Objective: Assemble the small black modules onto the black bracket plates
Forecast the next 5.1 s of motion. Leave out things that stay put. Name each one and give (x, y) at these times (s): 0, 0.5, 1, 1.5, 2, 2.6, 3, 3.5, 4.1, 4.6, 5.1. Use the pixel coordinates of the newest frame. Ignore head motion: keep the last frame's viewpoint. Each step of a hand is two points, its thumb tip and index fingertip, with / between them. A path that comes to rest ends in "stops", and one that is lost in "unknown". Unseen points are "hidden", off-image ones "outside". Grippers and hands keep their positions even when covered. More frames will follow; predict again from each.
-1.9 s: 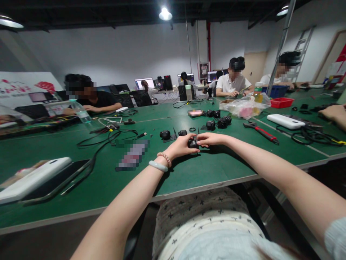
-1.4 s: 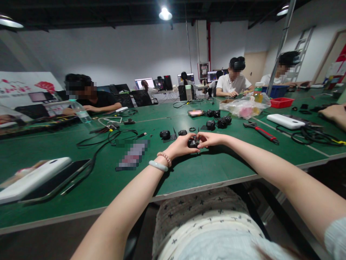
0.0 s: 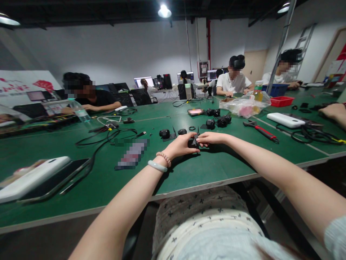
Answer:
right hand: (197, 141)/(202, 146) (196, 139)/(202, 146) (195, 137)/(202, 146) (198, 147)/(196, 141) (196, 144)/(194, 143) (197, 146)/(194, 140) stops

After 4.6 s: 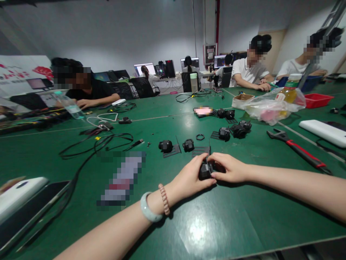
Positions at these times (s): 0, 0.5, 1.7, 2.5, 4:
black module with bracket plate: (205, 170) (205, 170) (203, 171) (202, 167) (212, 165)
left hand: (214, 182)/(211, 156) (214, 181)/(209, 156) (209, 186)/(206, 158) (202, 178)/(203, 157) (213, 173)/(214, 155)
right hand: (213, 177)/(208, 166) (213, 177)/(208, 166) (211, 179)/(206, 167) (210, 175)/(205, 163) (219, 172)/(215, 160)

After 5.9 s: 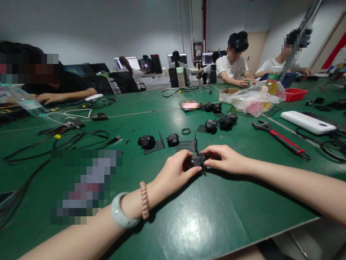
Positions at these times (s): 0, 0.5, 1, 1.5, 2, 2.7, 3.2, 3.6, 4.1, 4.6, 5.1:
right hand: (207, 166)/(201, 158) (209, 170)/(201, 152) (209, 168)/(203, 157) (208, 166)/(203, 159) (211, 169)/(202, 150) (212, 170)/(205, 159) (210, 168)/(204, 158) (211, 171)/(204, 159) (209, 170)/(203, 158) (208, 166)/(202, 161) (211, 171)/(200, 154)

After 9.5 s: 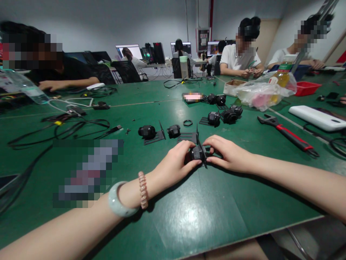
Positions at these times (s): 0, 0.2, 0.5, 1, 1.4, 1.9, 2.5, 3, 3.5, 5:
right hand: (210, 161)/(204, 150) (210, 161)/(203, 150) (208, 159)/(201, 149) (210, 164)/(201, 148) (209, 162)/(201, 149) (208, 161)/(201, 148) (211, 162)/(202, 147) (210, 162)/(202, 149) (210, 162)/(202, 149) (209, 156)/(205, 158)

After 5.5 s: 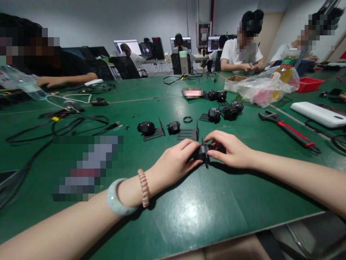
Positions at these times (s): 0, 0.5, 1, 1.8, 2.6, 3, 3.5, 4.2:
right hand: (209, 156)/(205, 146) (211, 162)/(206, 149) (210, 161)/(205, 148) (208, 154)/(207, 154) (213, 161)/(205, 149) stops

